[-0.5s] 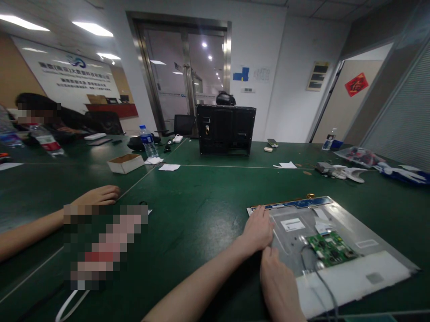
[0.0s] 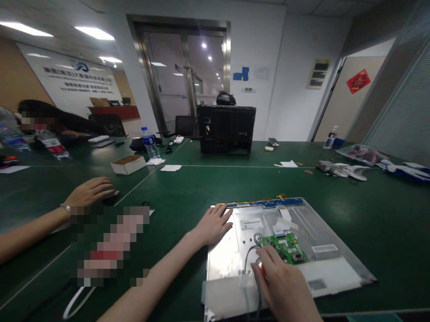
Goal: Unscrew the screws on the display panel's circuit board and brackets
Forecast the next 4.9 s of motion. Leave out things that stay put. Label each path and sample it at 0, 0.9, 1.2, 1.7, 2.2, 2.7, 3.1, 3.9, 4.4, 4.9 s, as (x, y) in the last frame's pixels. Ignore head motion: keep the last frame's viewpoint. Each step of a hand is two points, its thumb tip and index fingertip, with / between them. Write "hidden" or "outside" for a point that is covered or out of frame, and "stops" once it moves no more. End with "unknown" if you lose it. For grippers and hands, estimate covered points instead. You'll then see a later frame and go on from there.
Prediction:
silver display panel: (277, 248) (243, 249) stops
green circuit board: (284, 249) (247, 254) stops
orange-handled screwdriver: (263, 267) (289, 267) (282, 242) (273, 225) (266, 221) (267, 221) (263, 222) (243, 219) (239, 218) (265, 234)
left hand: (231, 223)/(232, 210) (202, 216)/(207, 211) (212, 219)/(212, 221) (214, 242)/(216, 236) (220, 239)/(220, 241) (215, 239)/(215, 241) (212, 244)/(215, 242) (214, 235)/(216, 238) (222, 225)/(224, 224) (223, 242)/(226, 235)
right hand: (257, 266)/(252, 261) (283, 263)/(278, 271) (281, 242)/(277, 248) (271, 227)/(266, 226) (265, 223)/(263, 227) (267, 224)/(264, 228) (266, 223)/(263, 227) (245, 223)/(241, 224) (239, 225)/(230, 220) (268, 243)/(256, 234)

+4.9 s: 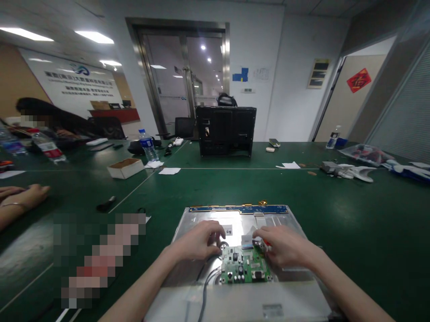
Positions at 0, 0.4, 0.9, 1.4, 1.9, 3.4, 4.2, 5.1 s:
green circuit board: (245, 266) (245, 265) (246, 254) (247, 264) stops
orange-handled screwdriver: (265, 242) (275, 249) (277, 252) (278, 257) (280, 252) (279, 246) (272, 222) (272, 223)
left hand: (219, 252)/(223, 243) (221, 253)/(226, 251) (222, 248)/(226, 251) (223, 250)/(227, 250) (221, 250)/(226, 249) (222, 249)/(227, 249) (219, 233)/(218, 234) (226, 255)/(226, 247)
right hand: (268, 253)/(255, 243) (269, 263)/(254, 251) (268, 260)/(259, 249) (274, 269)/(257, 251) (273, 283)/(259, 248) (268, 263)/(256, 237) (267, 200)/(264, 212) (266, 201)/(262, 211)

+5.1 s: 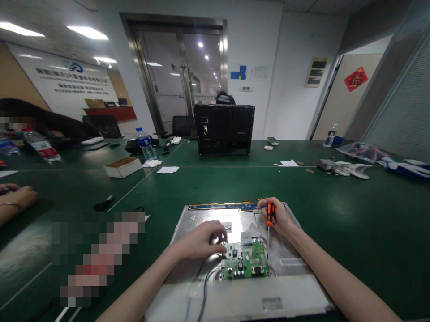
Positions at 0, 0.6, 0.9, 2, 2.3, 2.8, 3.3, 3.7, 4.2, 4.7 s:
orange-handled screwdriver: (270, 220) (267, 218) (266, 220) (256, 204) (240, 200) (240, 206) (239, 206) (236, 217) (235, 217) (232, 220)
left hand: (226, 251)/(225, 244) (217, 229)/(219, 229) (217, 229)/(220, 233) (223, 240)/(223, 243) (222, 245)/(225, 246) stops
right hand: (265, 199)/(260, 209) (265, 197)/(261, 206) (264, 198)/(259, 207) (265, 191)/(262, 201) (244, 193)/(245, 195) (242, 195)/(241, 201) (241, 197)/(252, 188) (233, 216)/(238, 199) (233, 219)/(236, 199) (231, 221)/(233, 201)

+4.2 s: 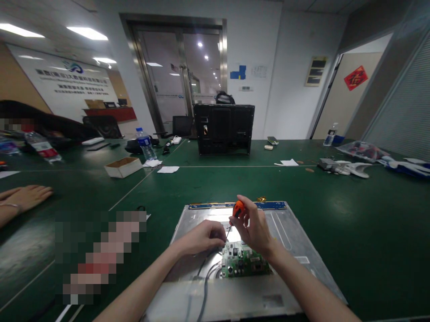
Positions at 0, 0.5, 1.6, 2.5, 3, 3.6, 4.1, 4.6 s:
orange-handled screwdriver: (235, 216) (233, 218) (230, 218) stops
right hand: (234, 217)/(236, 197) (231, 219)/(234, 200) (229, 222)/(230, 198) (228, 224)/(228, 201) stops

